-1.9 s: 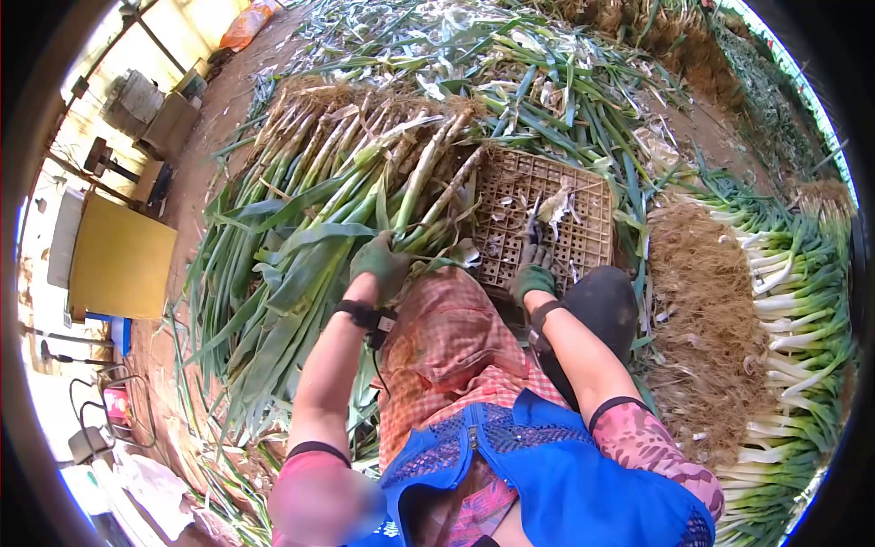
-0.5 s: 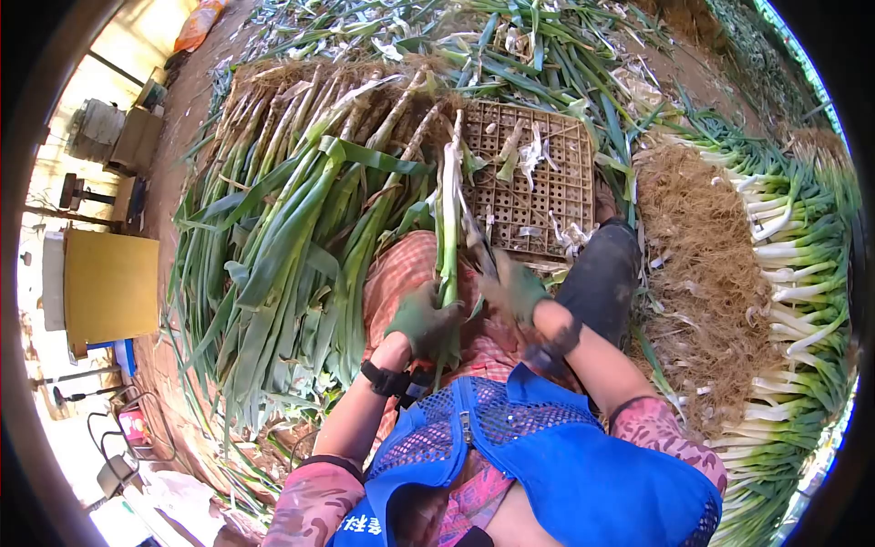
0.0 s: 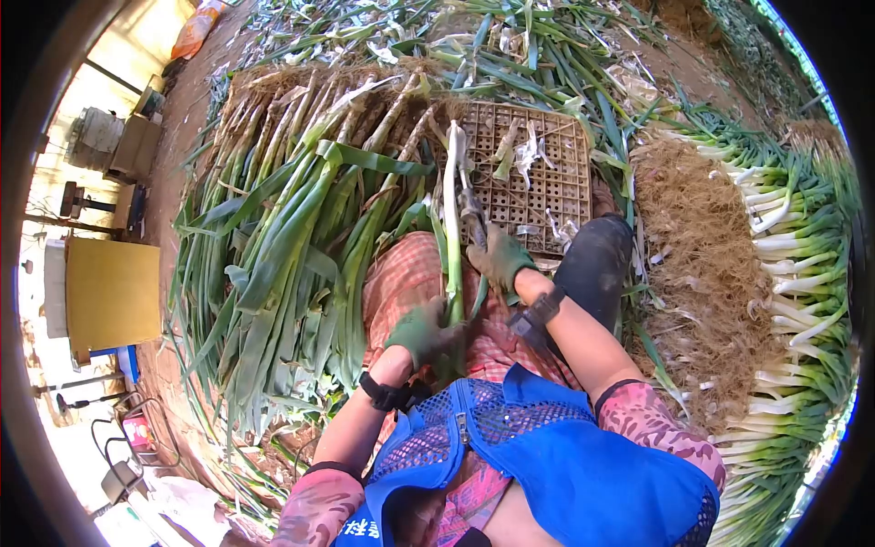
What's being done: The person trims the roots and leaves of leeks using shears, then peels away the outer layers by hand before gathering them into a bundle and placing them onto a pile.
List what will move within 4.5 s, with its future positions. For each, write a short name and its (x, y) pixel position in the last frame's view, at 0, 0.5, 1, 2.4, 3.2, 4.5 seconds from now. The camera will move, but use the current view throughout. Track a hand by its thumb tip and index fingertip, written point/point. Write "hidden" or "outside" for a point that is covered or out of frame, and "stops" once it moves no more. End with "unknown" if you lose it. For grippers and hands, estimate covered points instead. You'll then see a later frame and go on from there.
metal shears: (473, 216) (504, 237) (492, 280) (500, 193) (508, 211) (510, 287)
leek: (369, 222) (376, 222) (448, 239) (465, 265) (476, 266) (504, 278)
leek: hidden hidden hidden (354, 187) (354, 187) (465, 228)
left hand: (456, 324)/(447, 315) (377, 257)/(363, 242) (458, 247)/(458, 253) (465, 279)/(460, 283) (463, 298)/(452, 296) (475, 234)/(449, 231)
right hand: (472, 251)/(488, 236) (497, 269)/(511, 260) (502, 326)/(505, 303) (491, 211)/(501, 208) (502, 232)/(515, 226) (521, 336)/(525, 309)

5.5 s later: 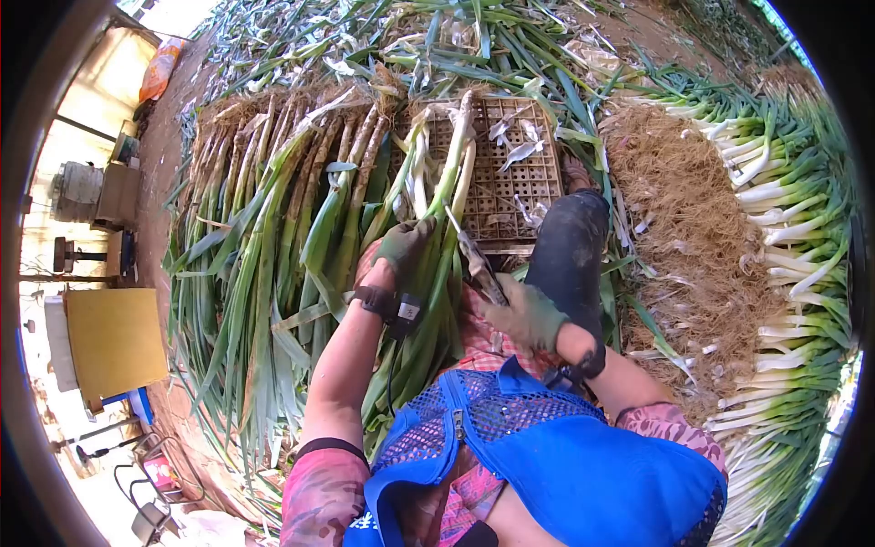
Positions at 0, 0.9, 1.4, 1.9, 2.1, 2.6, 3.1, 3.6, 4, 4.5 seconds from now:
metal shears: (474, 257) (490, 162) (481, 223) (486, 218) (491, 224) (495, 217) (495, 254) (495, 263) (488, 227) (488, 222)
leek: (431, 222) (449, 241) (419, 246) (419, 246) (419, 246) (419, 246) hidden hidden hidden hidden
leek: (327, 222) (327, 222) (329, 225) (374, 237) (367, 226) (178, 221) (455, 228) (457, 231) (456, 231) (443, 231)
left hand: (432, 221)/(433, 231) (451, 259)/(426, 259) (333, 240)/(316, 231) (369, 230)/(351, 226) (381, 221)/(361, 225) (194, 233)/(197, 208) (455, 235)/(448, 235) (464, 249)/(447, 221) (460, 245)/(424, 209) (428, 259)/(436, 236)
right hand: (483, 298)/(494, 280) (479, 187)/(500, 182) (485, 256)/(501, 240) (486, 253)/(497, 251) (490, 258)/(505, 256) (492, 247)/(499, 246) (502, 302)/(510, 289) (505, 316)/(511, 299) (490, 259)/(499, 248) (488, 249)/(499, 251)

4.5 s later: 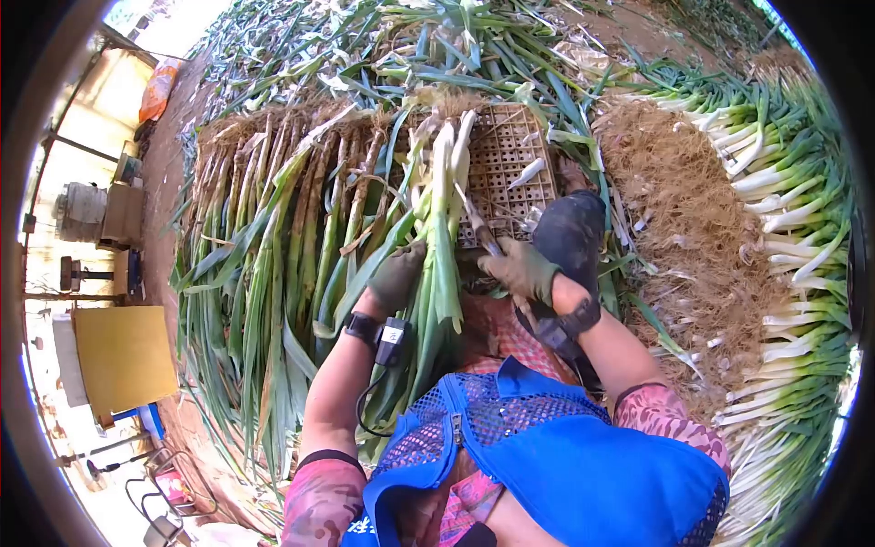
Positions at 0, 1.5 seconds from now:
leek: (437, 239) (450, 256)
left hand: (424, 267)/(431, 245) (352, 270)/(345, 268)
right hand: (481, 255)/(494, 256) (492, 265)/(512, 263)

